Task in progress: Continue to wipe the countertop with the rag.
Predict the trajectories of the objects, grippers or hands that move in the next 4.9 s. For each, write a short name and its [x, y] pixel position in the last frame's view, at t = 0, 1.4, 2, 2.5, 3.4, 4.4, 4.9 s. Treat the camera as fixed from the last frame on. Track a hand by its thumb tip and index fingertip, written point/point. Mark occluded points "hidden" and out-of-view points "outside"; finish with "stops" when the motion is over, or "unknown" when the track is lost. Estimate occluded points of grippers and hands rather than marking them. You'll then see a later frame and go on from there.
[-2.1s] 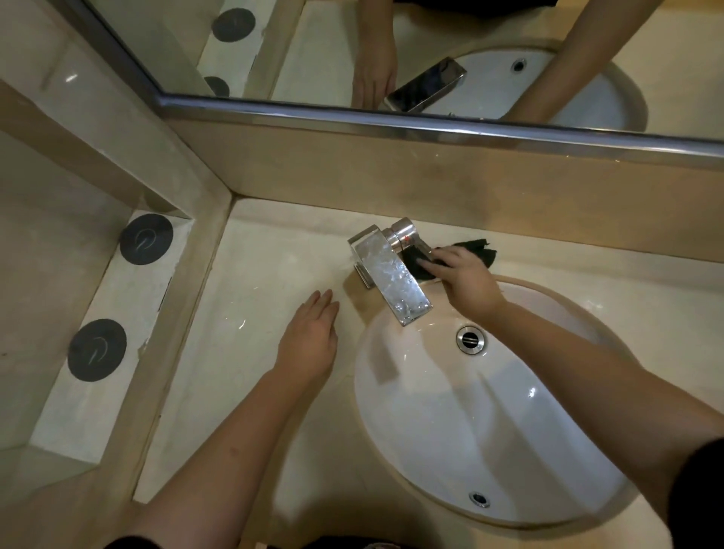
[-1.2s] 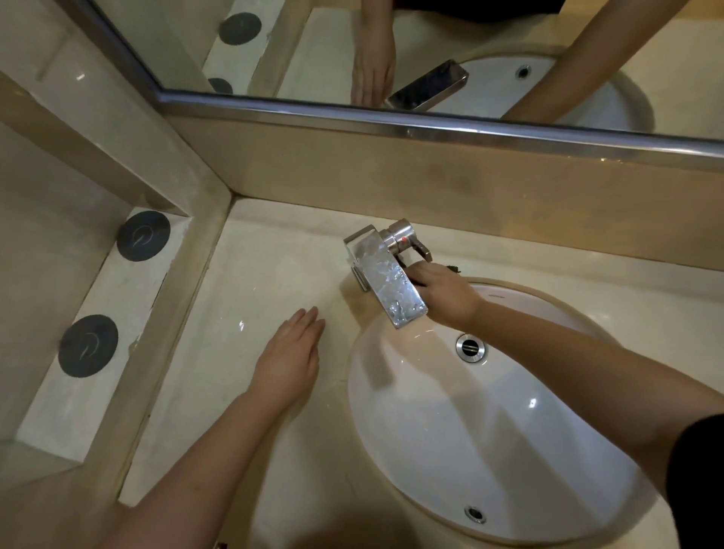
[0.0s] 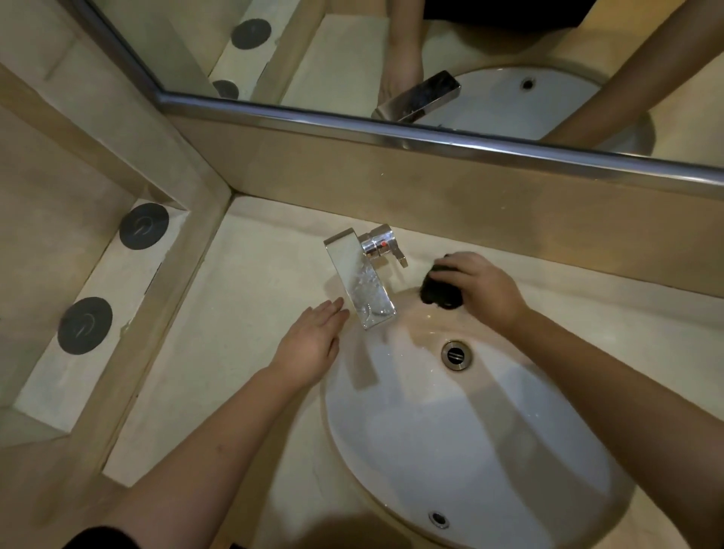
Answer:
dark green rag: [442, 289] [193, 422] [258, 389] [228, 466] [259, 494] outside outside
left hand: [330, 337]/[342, 317] [152, 446]/[161, 409] [163, 450]/[178, 411] [192, 469]/[209, 430] [209, 488]/[230, 449] outside/[412, 538] outside
right hand: [457, 283]/[436, 276] [192, 458]/[191, 427] [264, 420]/[255, 380] [228, 511]/[216, 467] [243, 546]/[232, 502] outside outside

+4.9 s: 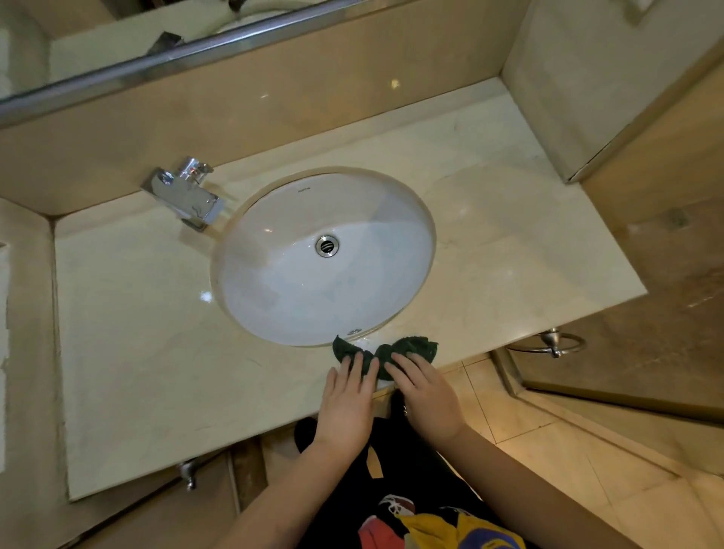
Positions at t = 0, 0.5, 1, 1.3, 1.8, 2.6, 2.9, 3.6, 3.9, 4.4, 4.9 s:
dark green rag: [385, 354] [451, 308] [482, 309] [493, 290] [468, 219] [432, 144] [468, 109] [531, 197] [518, 258] [480, 311] [577, 260]
left hand: [365, 394]/[373, 350] [430, 342]/[441, 301] [478, 325]/[490, 288] [479, 282]/[513, 261] [461, 226]/[463, 209] [422, 154]/[415, 132] [458, 133]/[458, 108] [497, 216]/[521, 194] [479, 273]/[509, 253] [454, 325]/[473, 302] [543, 269]/[570, 250]
right hand: [413, 409]/[391, 371] [457, 345]/[456, 321] [484, 335]/[490, 319] [485, 321]/[500, 300] [457, 251]/[473, 232] [450, 164]/[439, 136] [494, 132]/[477, 101] [534, 224]/[539, 191] [516, 288]/[525, 253] [487, 347]/[489, 302] [589, 295]/[589, 255]

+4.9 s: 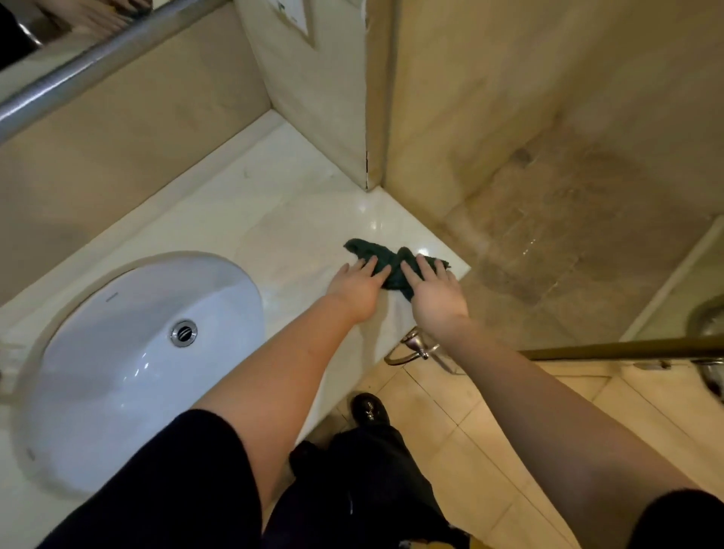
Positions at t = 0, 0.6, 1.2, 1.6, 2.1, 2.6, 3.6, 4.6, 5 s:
dark green rag: [396, 265] [357, 334] [164, 529] outside [142, 540] outside outside outside outside
left hand: [369, 287]/[388, 257] [327, 367]/[350, 328] outside/[148, 525] outside outside/[124, 539] outside outside outside outside
right hand: [420, 294]/[406, 255] [378, 375]/[369, 331] outside/[172, 517] outside outside/[147, 523] outside outside outside outside

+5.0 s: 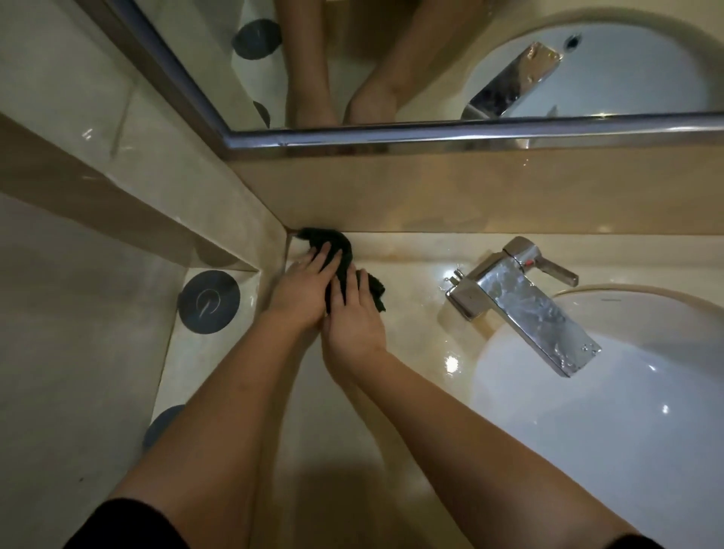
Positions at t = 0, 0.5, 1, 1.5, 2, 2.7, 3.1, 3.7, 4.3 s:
dark green rag: [342, 266] [407, 273] [443, 318] [482, 369] [338, 311] [344, 454] [438, 513] [433, 368] [401, 518]
left hand: [327, 275]/[338, 240] [392, 269]/[414, 244] [420, 324]/[448, 293] [461, 391]/[486, 356] [311, 342]/[320, 296] [329, 511]/[324, 457] outside/[411, 504] [405, 383]/[423, 340] outside/[383, 498]
right hand: [327, 305]/[339, 268] [380, 311]/[402, 273] [418, 387]/[436, 347] [491, 423]/[481, 398] [355, 342]/[350, 309] [379, 456]/[342, 442] [471, 543]/[441, 521] [450, 404]/[435, 367] outside/[411, 509]

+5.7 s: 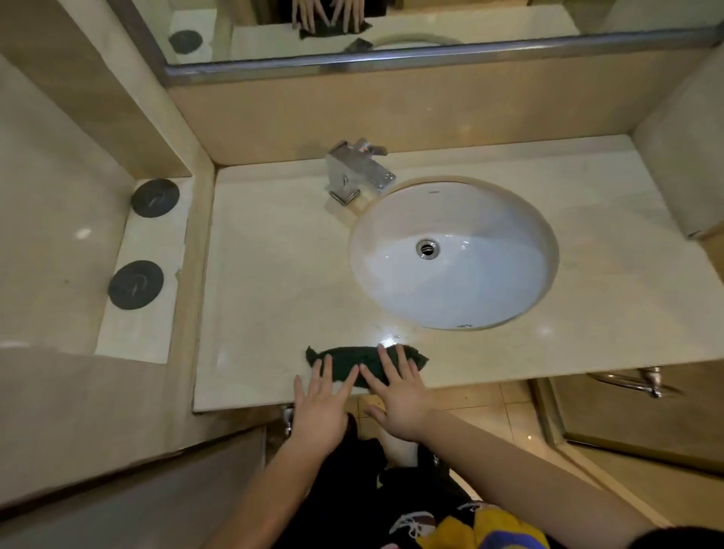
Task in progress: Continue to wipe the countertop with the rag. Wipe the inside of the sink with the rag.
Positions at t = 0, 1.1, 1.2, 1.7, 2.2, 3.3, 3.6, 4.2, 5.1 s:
dark green rag: [364, 363] [503, 310] [520, 300] [481, 321] [476, 322] [383, 298] [389, 302] [378, 294] [442, 323]
left hand: [343, 406]/[354, 361] [401, 338]/[409, 330] [407, 330]/[409, 323] [378, 320]/[361, 304] [370, 309]/[353, 284] [359, 303]/[340, 281] stops
right hand: [364, 402]/[361, 359] [533, 318]/[523, 306] [539, 308]/[524, 300] [482, 327]/[466, 320] [482, 327]/[469, 320] [383, 300]/[373, 291] [390, 305]/[380, 298] [381, 295]/[370, 289] [447, 323]/[434, 320]

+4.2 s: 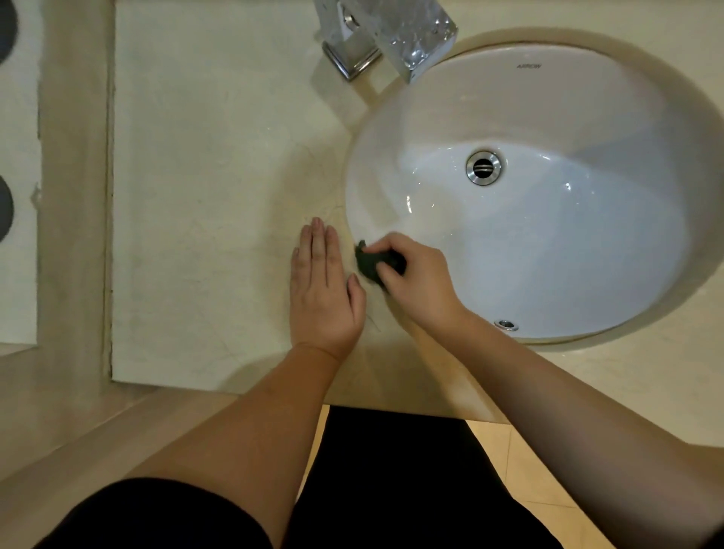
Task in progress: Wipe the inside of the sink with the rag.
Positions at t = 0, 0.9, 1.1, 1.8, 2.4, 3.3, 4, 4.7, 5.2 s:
dark green rag: [379, 264] [470, 328] [525, 338] [529, 341] [572, 338] outside [675, 291] outside [661, 48]
left hand: [344, 273]/[323, 230] [342, 272]/[324, 228] [343, 271]/[322, 226] [348, 272]/[324, 228] [355, 277]/[349, 245] [505, 310]/[486, 286] [504, 310]/[488, 287] [502, 310]/[484, 288] [496, 307]/[481, 286]
right hand: [383, 264]/[366, 253] [479, 330]/[459, 320] [532, 342]/[515, 331] [541, 354]/[524, 335] [581, 347]/[563, 333] outside/[708, 265] [671, 323]/[651, 312] [712, 254]/[700, 243] [672, 112]/[655, 101]

